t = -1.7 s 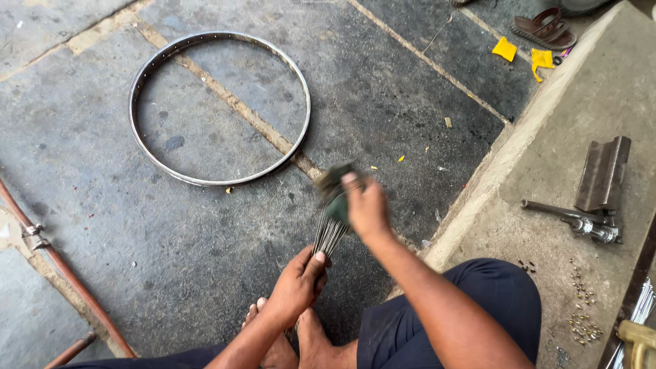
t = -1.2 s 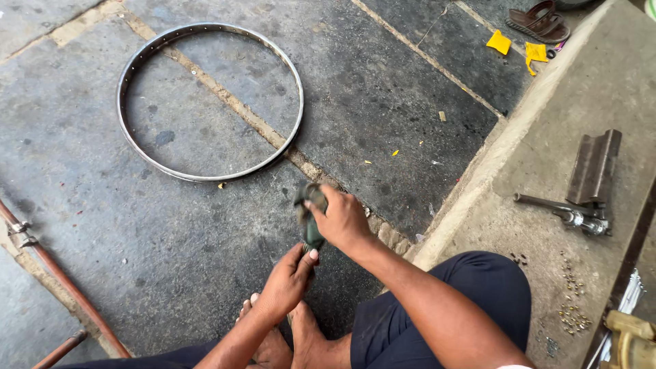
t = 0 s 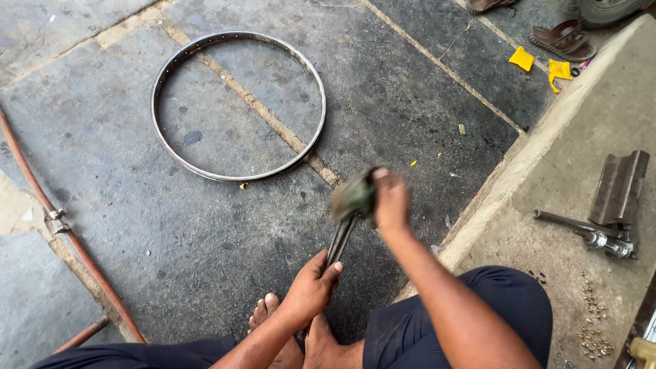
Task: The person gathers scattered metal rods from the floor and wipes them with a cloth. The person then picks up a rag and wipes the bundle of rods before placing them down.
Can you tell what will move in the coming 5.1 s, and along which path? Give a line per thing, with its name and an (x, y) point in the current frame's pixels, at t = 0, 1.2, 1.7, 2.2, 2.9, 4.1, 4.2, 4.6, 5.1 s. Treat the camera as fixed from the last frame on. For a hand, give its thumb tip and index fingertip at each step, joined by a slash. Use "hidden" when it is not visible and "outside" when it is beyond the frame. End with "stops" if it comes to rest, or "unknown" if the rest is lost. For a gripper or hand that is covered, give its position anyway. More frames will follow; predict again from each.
bundle of metal spokes: (337, 246) (329, 240) (335, 251) (333, 255) (307, 241) (323, 205) (294, 160) (294, 194) (278, 198)
dark green rag: (356, 197) (343, 196) (334, 212) (340, 210) (391, 266) stops
left hand: (342, 266)/(339, 272) (329, 255)/(331, 263) (335, 259)/(342, 269) (342, 265)/(338, 271) (318, 252)/(315, 257) (324, 232)/(321, 233) (303, 216)/(298, 219) (281, 236)/(275, 237) (273, 226)/(270, 226)
right hand: (374, 174)/(365, 182) (354, 188)/(357, 197) (338, 205)/(343, 208) (327, 218)/(335, 209) (316, 263)/(321, 226) (355, 201)/(346, 178) (367, 199)/(371, 177) (391, 225)/(391, 207) (388, 225)/(389, 206)

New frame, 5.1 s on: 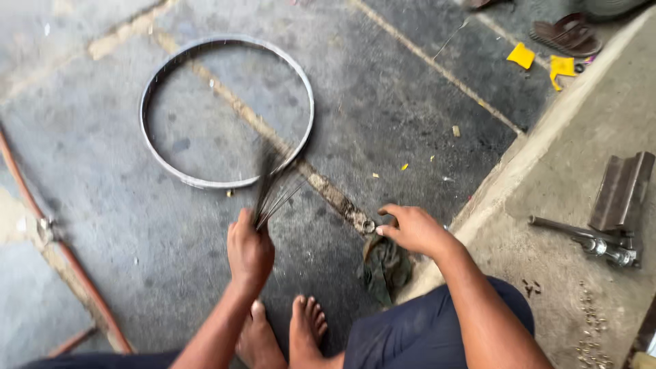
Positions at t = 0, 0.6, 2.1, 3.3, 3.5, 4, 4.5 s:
bundle of metal spokes: (265, 197) (280, 239) (349, 232) (381, 265) (376, 257) (372, 264) (384, 265)
dark green rag: (385, 266) (385, 268) (342, 234) (403, 213) (510, 181) (376, 224) (432, 193)
left hand: (261, 226)/(258, 225) (283, 260)/(281, 264) (338, 270)/(343, 278) (376, 292)/(372, 293) (363, 287)/(356, 276) (369, 290)/(360, 286) (375, 291)/(368, 296)
right hand: (379, 227)/(381, 206) (374, 263)/(393, 227) (345, 242)/(346, 243) (426, 194)/(429, 186) (517, 165)/(522, 157) (392, 219)/(404, 199) (435, 208)/(435, 196)

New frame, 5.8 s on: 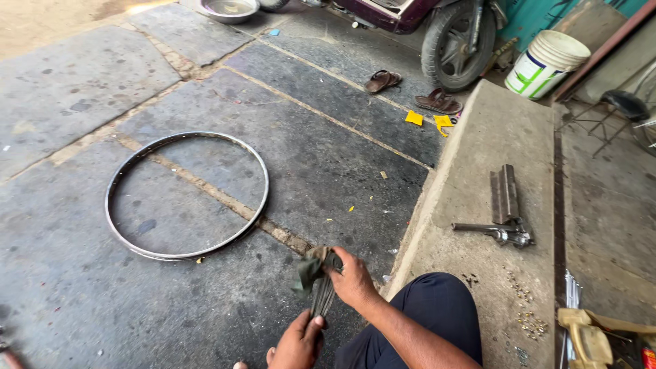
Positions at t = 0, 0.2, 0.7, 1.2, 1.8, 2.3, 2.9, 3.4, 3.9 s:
bundle of metal spokes: (321, 302) (324, 298) (311, 299) (330, 295) (305, 292) (312, 307) (301, 301) (318, 305) (307, 295)
dark green rag: (314, 271) (317, 255) (308, 275) (322, 258) (310, 263) (310, 275) (312, 262) (315, 277) (327, 246)
left hand: (319, 318)/(319, 320) (323, 315)/(325, 320) (309, 310)/(304, 307) (326, 308)/(325, 320) (296, 306)/(288, 302) (314, 322)/(316, 319) (299, 318)/(293, 316) (316, 316)/(318, 329) (305, 315)/(309, 329)
right hand: (324, 268)/(326, 255) (334, 250)/(340, 252) (312, 276)/(318, 261) (333, 244)/(340, 260) (318, 262)/(323, 260) (314, 271)/(307, 260) (316, 274)/(323, 250) (313, 268)/(326, 269) (332, 254)/(328, 243)

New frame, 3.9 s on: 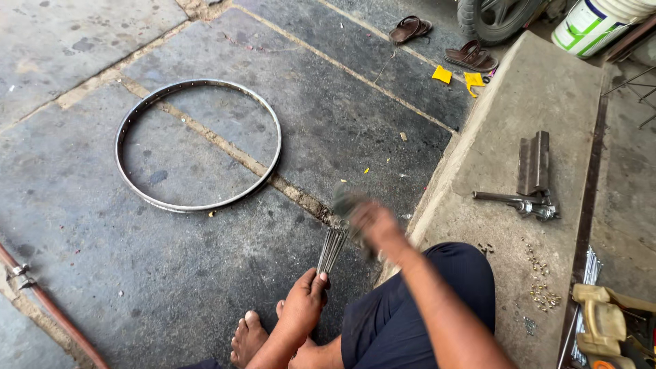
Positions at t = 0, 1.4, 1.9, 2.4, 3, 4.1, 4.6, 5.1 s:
bundle of metal spokes: (328, 256) (318, 275) (325, 262) (329, 270) (334, 254) (317, 264) (308, 253) (322, 249)
dark green rag: (351, 210) (326, 259) (333, 266) (326, 250) (317, 284) (320, 229) (330, 214) (326, 261)
left hand: (325, 275)/(328, 289) (324, 275)/(329, 279) (323, 280)/(332, 291) (327, 280)/(335, 296) (323, 287)/(326, 300) (313, 287)/(319, 303) (304, 276)/(301, 280) (313, 285)/(310, 277)
right hand: (356, 218)/(352, 207) (320, 237)/(317, 238) (324, 235)/(321, 244) (335, 216)/(333, 226) (342, 272)/(331, 254) (333, 241)/(319, 233) (356, 213)/(344, 212) (323, 239)/(323, 239)

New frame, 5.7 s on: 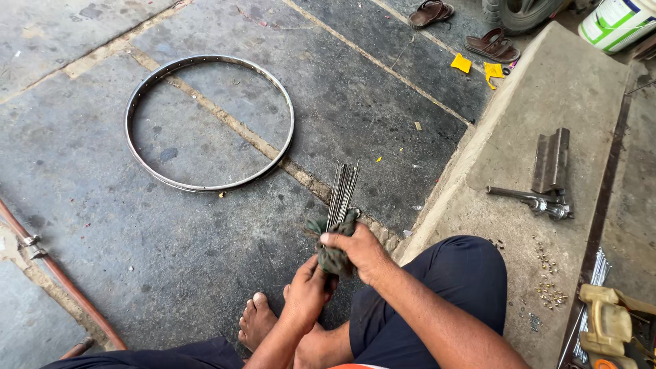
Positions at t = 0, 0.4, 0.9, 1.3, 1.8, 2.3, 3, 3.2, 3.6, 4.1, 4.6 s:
bundle of metal spokes: (335, 220) (325, 228) (318, 223) (296, 222) (303, 223) (252, 213) (283, 236) (303, 244) (301, 258) (308, 253) (300, 251)
dark green rag: (334, 246) (370, 210) (369, 201) (379, 239) (329, 204) (301, 190) (295, 181) (302, 192) (309, 205) (314, 195) (304, 190)
left hand: (327, 260)/(337, 264) (317, 253)/(329, 260) (312, 249)/(325, 258) (297, 247)/(311, 252) (303, 250)/(315, 255) (259, 234)/(273, 235) (285, 243)/(294, 251) (301, 252)/(309, 267) (303, 260)/(311, 275) (304, 264)/(313, 279) (304, 253)/(308, 267)
right hand: (325, 237)/(323, 229) (387, 194)/(403, 185) (386, 215)/(385, 169) (381, 210)/(391, 220) (386, 181)/(386, 170) (313, 201)/(333, 205) (305, 236)/(291, 224) (317, 233)/(303, 222) (318, 258)/(311, 248) (322, 239)/(318, 231) (311, 252)/(302, 239)

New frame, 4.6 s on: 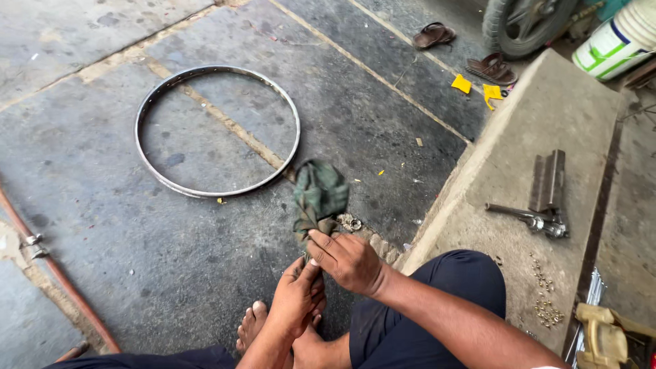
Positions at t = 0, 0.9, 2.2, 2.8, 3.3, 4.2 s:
bundle of metal spokes: (309, 256) (326, 227) (274, 252) (298, 252) (307, 274) (284, 270)
dark green rag: (319, 197) (295, 258) (352, 253) stops
left hand: (313, 258)/(316, 272) (330, 270)/(321, 277) (262, 229)/(278, 247) (321, 250)/(317, 251) (322, 270)/(309, 256) (274, 229)/(291, 234)
right hand: (321, 257)/(313, 243) (314, 235)/(313, 238) (301, 285)/(301, 247) (298, 272)/(293, 261) (299, 279)/(294, 276) (286, 298)/(285, 302)

